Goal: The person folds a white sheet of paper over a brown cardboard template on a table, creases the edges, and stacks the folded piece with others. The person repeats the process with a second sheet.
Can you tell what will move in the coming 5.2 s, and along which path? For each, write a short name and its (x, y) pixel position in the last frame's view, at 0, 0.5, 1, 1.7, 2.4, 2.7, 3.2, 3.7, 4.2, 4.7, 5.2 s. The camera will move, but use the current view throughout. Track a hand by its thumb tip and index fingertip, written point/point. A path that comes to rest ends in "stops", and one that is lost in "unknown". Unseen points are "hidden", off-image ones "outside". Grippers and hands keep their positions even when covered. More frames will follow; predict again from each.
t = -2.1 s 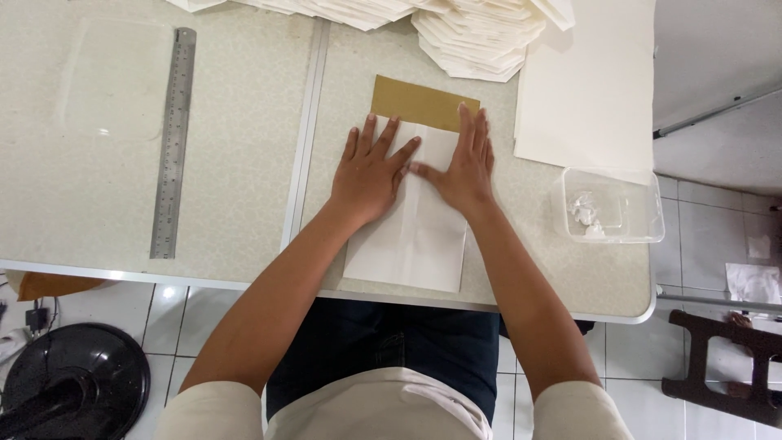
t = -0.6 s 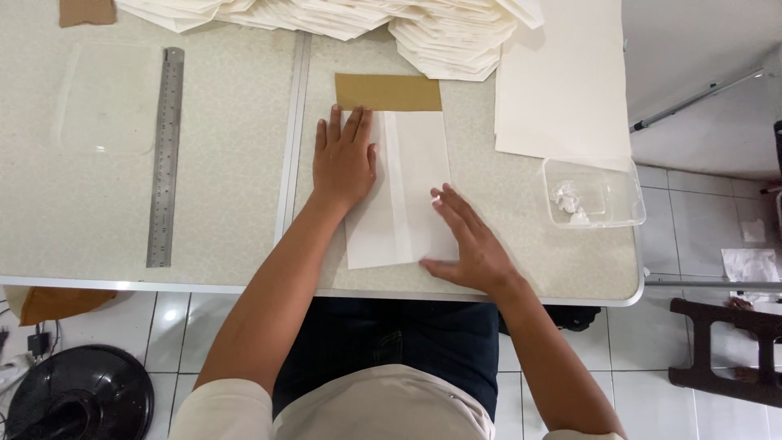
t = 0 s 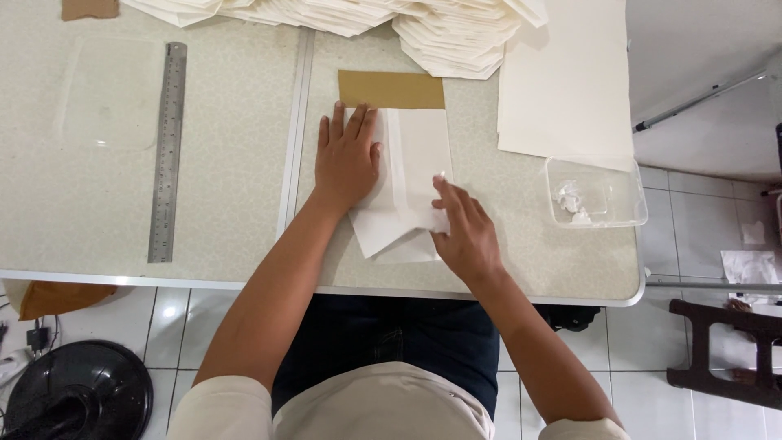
left hand: (375, 145)/(374, 113) (377, 151)/(376, 120) (413, 175)/(406, 159) (415, 168)/(411, 178) (404, 158)/(405, 168) (403, 157)/(402, 165) (402, 154)/(397, 156) (397, 156)/(397, 171) (395, 155)/(395, 161) (392, 153)/(391, 156) (392, 158)/(387, 157)
right hand: (436, 214)/(437, 179) (422, 194)/(429, 127) (419, 174)/(429, 119) (421, 226)/(446, 148) (422, 190)/(439, 128) (418, 187)/(435, 127) (420, 188)/(436, 127) (418, 187)/(435, 128) (416, 188)/(434, 131) (419, 184)/(434, 140) (425, 177)/(437, 137)

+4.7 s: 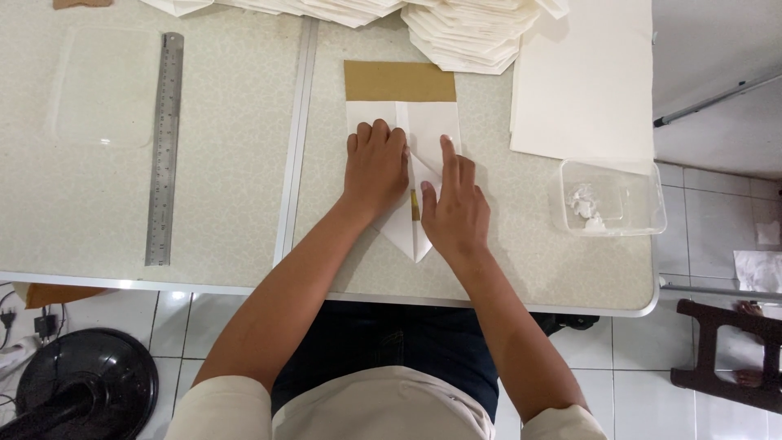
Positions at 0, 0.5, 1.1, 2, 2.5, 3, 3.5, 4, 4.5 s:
left hand: (400, 150)/(400, 153) (400, 155)/(396, 154) (412, 165)/(399, 151) (419, 159)/(412, 150) (406, 142)/(408, 150) (404, 146)/(401, 154) stops
right hand: (428, 185)/(445, 138) (435, 177)/(449, 134) (438, 177)/(452, 136) (439, 176)/(452, 136) (438, 176)/(451, 137) (438, 176)/(450, 138) (431, 150)/(449, 113) (416, 148)/(443, 112) (411, 145)/(447, 106)

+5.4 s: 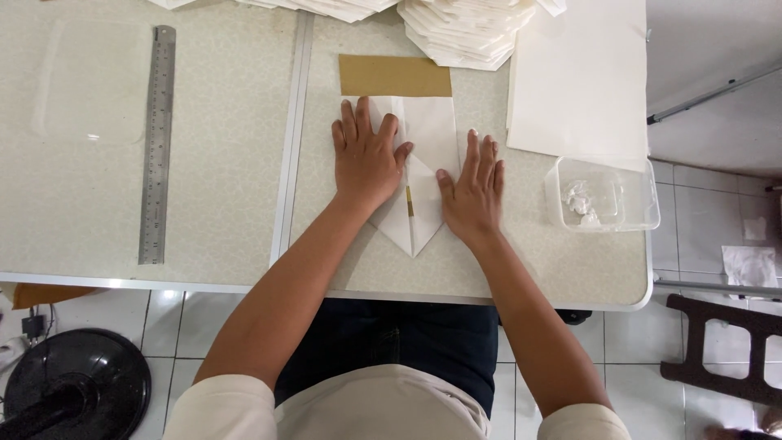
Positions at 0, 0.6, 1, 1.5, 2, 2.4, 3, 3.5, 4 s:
left hand: (406, 141)/(391, 137) (409, 143)/(391, 138) (408, 143)/(391, 138) (408, 143)/(393, 122) (408, 143)/(393, 119) (407, 143)/(393, 119) (395, 141)/(391, 122) (391, 166)/(384, 132) (365, 210)/(368, 140)
right hand: (444, 170)/(472, 132) (416, 164)/(449, 125) (428, 158)/(462, 120) (447, 189)/(479, 148) (415, 246)/(457, 183) (406, 265)/(456, 179) (400, 153)/(446, 106) stops

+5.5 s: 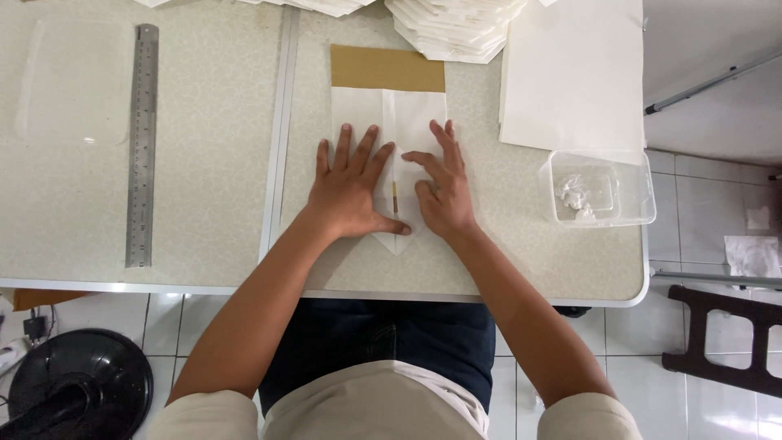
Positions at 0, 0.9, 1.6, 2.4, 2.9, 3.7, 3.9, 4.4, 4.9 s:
left hand: (411, 234)/(389, 147) (402, 202)/(390, 149) (399, 200)/(389, 150) (399, 203)/(389, 150) (399, 202)/(389, 150) (400, 202)/(389, 150) (400, 202)/(389, 151) (401, 201)/(389, 151) (379, 187)/(370, 166)
right hand: (429, 183)/(404, 158) (424, 192)/(395, 176) (417, 197)/(385, 173) (427, 195)/(395, 168) (424, 192)/(399, 163) (419, 198)/(389, 164) (417, 201)/(384, 178) (422, 199)/(389, 174) (407, 187)/(422, 123)

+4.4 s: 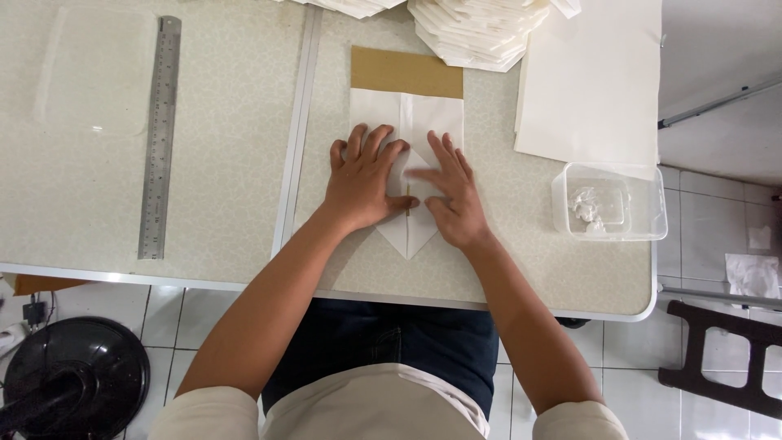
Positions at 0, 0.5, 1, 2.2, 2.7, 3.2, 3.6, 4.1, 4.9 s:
left hand: (414, 201)/(406, 150) (393, 186)/(386, 165) (390, 174)/(384, 168) (404, 161)/(401, 160) (385, 182)/(380, 181) (384, 192)/(380, 192) (385, 197)/(381, 198) (397, 199)/(383, 196) (396, 188)/(387, 186)
right hand: (436, 200)/(404, 173) (421, 188)/(440, 125) (424, 176)/(433, 122) (425, 173)/(433, 129) (429, 182)/(427, 137) (428, 193)/(415, 153) (428, 194)/(413, 152) (409, 203)/(411, 145) (433, 180)/(428, 141)

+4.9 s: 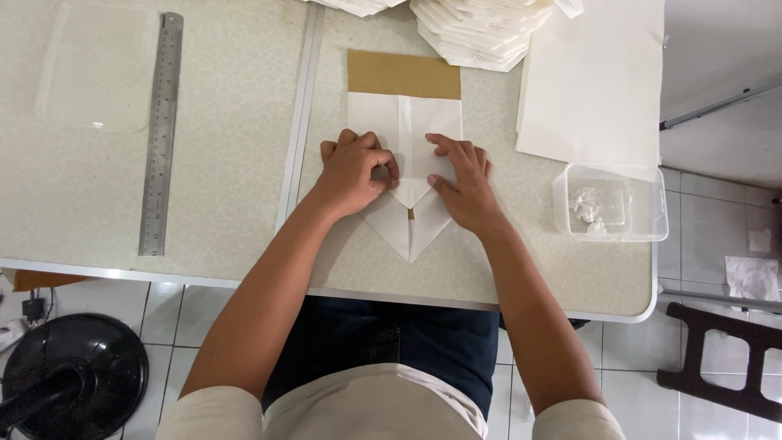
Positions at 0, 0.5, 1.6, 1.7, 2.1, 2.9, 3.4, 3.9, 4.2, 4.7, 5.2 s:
left hand: (397, 186)/(388, 183) (397, 192)/(392, 191) (399, 202)/(392, 176) (396, 199)/(391, 176) (378, 183)/(388, 171) (394, 192)/(394, 171) stops
right hand: (434, 178)/(430, 139) (429, 181)/(423, 144) (431, 183)/(431, 138) (435, 179)/(433, 137) (443, 177)/(436, 133) (448, 200)/(455, 148) (441, 205)/(423, 186) (435, 209)/(408, 203) (437, 214)/(408, 206) (448, 215)/(411, 202) (448, 217)/(410, 203)

